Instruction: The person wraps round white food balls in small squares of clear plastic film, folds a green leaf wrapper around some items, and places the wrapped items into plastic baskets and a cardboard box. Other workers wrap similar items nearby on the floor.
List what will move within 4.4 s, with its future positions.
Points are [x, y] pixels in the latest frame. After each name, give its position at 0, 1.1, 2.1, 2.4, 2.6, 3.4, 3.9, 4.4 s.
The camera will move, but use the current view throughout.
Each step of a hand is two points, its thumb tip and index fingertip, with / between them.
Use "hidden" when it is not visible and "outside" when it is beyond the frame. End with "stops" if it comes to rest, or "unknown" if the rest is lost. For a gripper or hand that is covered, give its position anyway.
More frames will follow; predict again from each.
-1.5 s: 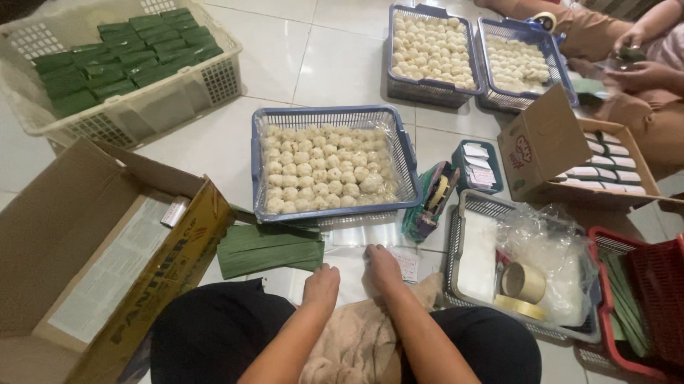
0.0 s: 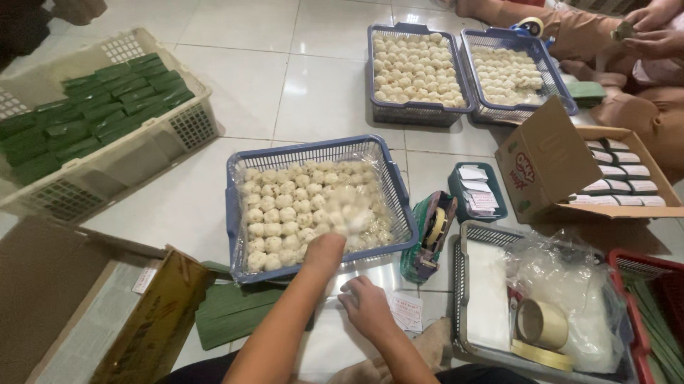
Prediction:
translucent plastic film square: [344, 211] [348, 236] [326, 275] [311, 271] [309, 272] [320, 272] [325, 275] [343, 269]
round white food ball: hidden [348, 264] [317, 295] [302, 289] [302, 286] [316, 288] [331, 281] [347, 274]
green leaf wrapper: [244, 310] [244, 310] [244, 310] [244, 310] [244, 310] [244, 310] [244, 310] [258, 306]
left hand: [339, 240]/[341, 242] [333, 264]/[332, 263] [325, 297]/[318, 275] [309, 287]/[301, 274] [311, 282]/[299, 272] [326, 295]/[330, 266] [315, 276]/[318, 266] [232, 276]/[228, 278]
right hand: [342, 297]/[344, 290] [346, 280]/[353, 252] [338, 292]/[335, 290] [328, 304]/[336, 268] [341, 294]/[349, 270] [334, 302]/[335, 275] [339, 290]/[337, 268] [353, 280]/[348, 262]

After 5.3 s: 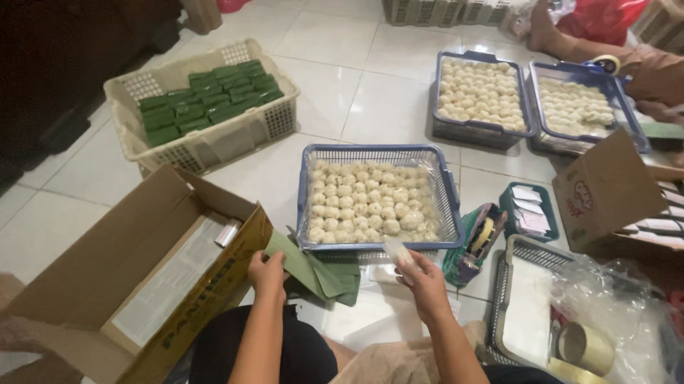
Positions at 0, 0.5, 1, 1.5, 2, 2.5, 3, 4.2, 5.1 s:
translucent plastic film square: [399, 254] [369, 276] hidden hidden hidden hidden hidden hidden hidden
round white food ball: [403, 258] [373, 276] hidden hidden hidden hidden hidden hidden hidden
green leaf wrapper: [299, 265] [359, 284] [381, 272] [380, 261] [369, 262] [367, 264] [395, 258] [397, 271] [389, 262]
clear plastic wrapping sheet: hidden hidden hidden hidden hidden hidden [394, 291] [389, 274] [376, 271]
left hand: [282, 251]/[279, 247] [345, 255]/[364, 265] [355, 257]/[370, 245] [374, 270]/[365, 254] [362, 275]/[358, 241] [372, 270]/[350, 243] [384, 252]/[374, 236] [372, 269]/[376, 268] [350, 267]/[347, 269]
right hand: [402, 261]/[401, 249] [384, 279]/[378, 263] [378, 286]/[376, 274] [382, 276]/[393, 254] [373, 285]/[378, 264] [378, 280]/[382, 258] [402, 268]/[407, 257] [396, 287]/[400, 259] [395, 265]/[403, 253]

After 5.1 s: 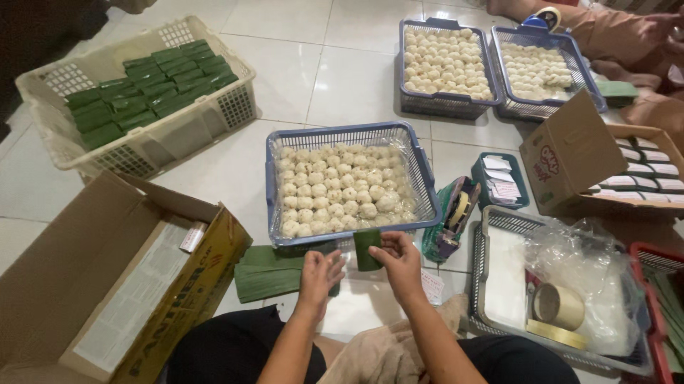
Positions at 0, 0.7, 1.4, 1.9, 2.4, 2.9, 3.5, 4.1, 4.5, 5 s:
green leaf wrapper: [368, 250] [343, 265] [332, 273] [337, 274] [334, 272] [334, 274] [335, 273] [339, 271] [345, 272] [330, 271]
clear plastic wrapping sheet: [355, 257] [343, 265] [332, 273] [337, 274] [334, 272] [334, 274] [335, 273] [339, 271] [344, 272] [330, 271]
white paper label with red print: [432, 286] [432, 286] [432, 286] [425, 287] [419, 289] [413, 290] [411, 280] [380, 258] [359, 264] [327, 267]
left hand: [328, 256]/[325, 258] [344, 263]/[339, 249] [336, 267]/[333, 257] [346, 270]/[335, 254] [340, 267]/[328, 251] [340, 269]/[327, 255] [342, 268]/[328, 253] [347, 268]/[336, 249] [351, 270]/[343, 246] [339, 263]/[326, 251]
right hand: [373, 250]/[381, 236] [355, 262]/[355, 259] [429, 277]/[432, 277] [415, 266]/[420, 267] [378, 259]/[380, 253] [430, 281]/[429, 278] [414, 284]/[416, 276] [397, 259]/[395, 249] [370, 266]/[371, 256] [347, 276]/[348, 254]

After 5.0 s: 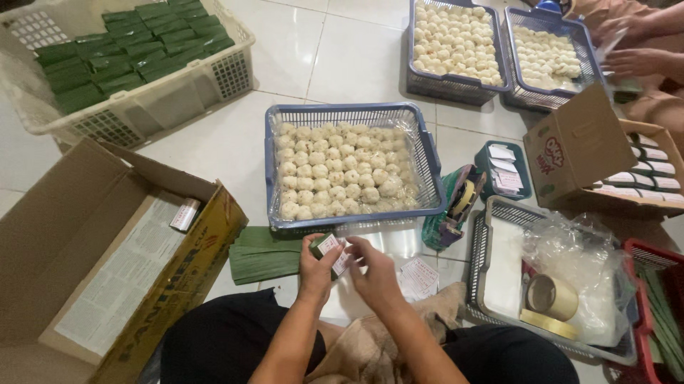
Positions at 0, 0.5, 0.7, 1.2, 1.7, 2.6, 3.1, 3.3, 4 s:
green leaf wrapper: [330, 255] [342, 250] [347, 255] [353, 250] [351, 252] [361, 248] [362, 248] [359, 250] [156, 203]
clear plastic wrapping sheet: [330, 255] [342, 250] [347, 255] [353, 250] [351, 252] [361, 248] [362, 248] [359, 250] [156, 203]
white paper label with red print: [333, 254] [342, 240] hidden hidden hidden hidden hidden hidden [161, 199]
left hand: [339, 247]/[325, 234] [342, 246]/[342, 237] [340, 248]/[342, 242] [346, 250]/[346, 243] [341, 247]/[341, 242] [359, 265]/[360, 260] [358, 259]/[354, 250] [352, 258]/[345, 240] [163, 212]/[147, 200]
right hand: [349, 262]/[350, 239] [359, 254]/[358, 228] [440, 217]/[454, 210] [450, 219]/[450, 219] [448, 221]/[448, 223] [379, 247]/[376, 252] [365, 263]/[365, 239] [367, 254]/[362, 234] [173, 298]/[163, 284]

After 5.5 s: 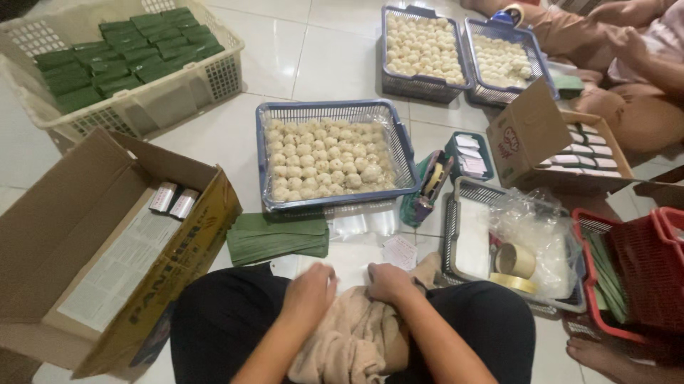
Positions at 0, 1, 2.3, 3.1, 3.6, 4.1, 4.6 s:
translucent plastic film square: [347, 265] [347, 265] [330, 226] [352, 161] [361, 172] [356, 197] [347, 189]
round white food ball: hidden hidden hidden hidden [365, 179] [355, 200] [334, 202]
left hand: [335, 283]/[329, 282] [347, 269]/[350, 271] [321, 213]/[325, 210] [371, 174]/[373, 178] [369, 184]/[359, 182] [332, 195]/[342, 198] [333, 201]/[339, 191]
right hand: [371, 286]/[373, 278] [366, 248]/[366, 246] [366, 222]/[373, 214] [362, 232]/[361, 219] [379, 202]/[390, 183] [359, 211]/[365, 193] [360, 221]/[349, 207]

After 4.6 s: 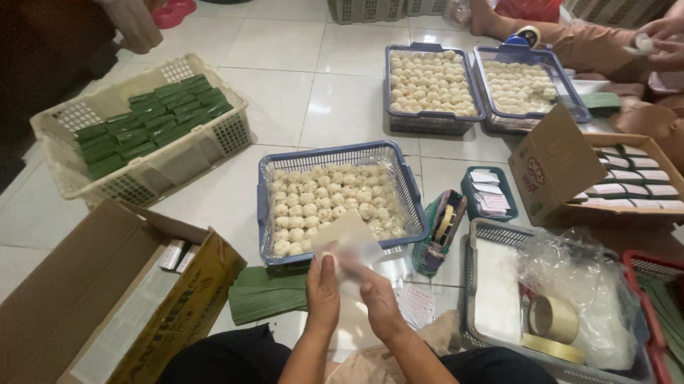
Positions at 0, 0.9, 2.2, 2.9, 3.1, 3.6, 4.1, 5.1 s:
translucent plastic film square: [347, 241] [345, 246] [363, 262] [384, 248] [403, 241] [343, 277] [339, 279] hidden
round white food ball: [329, 259] [340, 262] [367, 267] [388, 251] [407, 244] [346, 277] [343, 279] hidden
green leaf wrapper: [269, 293] [269, 293] [288, 293] [288, 293] [287, 292] [331, 283] [325, 284] [348, 265]
left hand: [327, 259]/[336, 246] [348, 267]/[350, 258] [278, 311]/[274, 292] [252, 287]/[254, 275] [252, 294]/[247, 285] [296, 262]/[322, 268] [296, 263]/[322, 244] [349, 274]/[338, 255]
right hand: [355, 281]/[345, 265] [349, 278]/[350, 252] [372, 263]/[366, 254] [386, 255]/[391, 242] [402, 246]/[408, 235] [352, 278]/[353, 266] [351, 278]/[352, 268] [356, 275]/[364, 252]

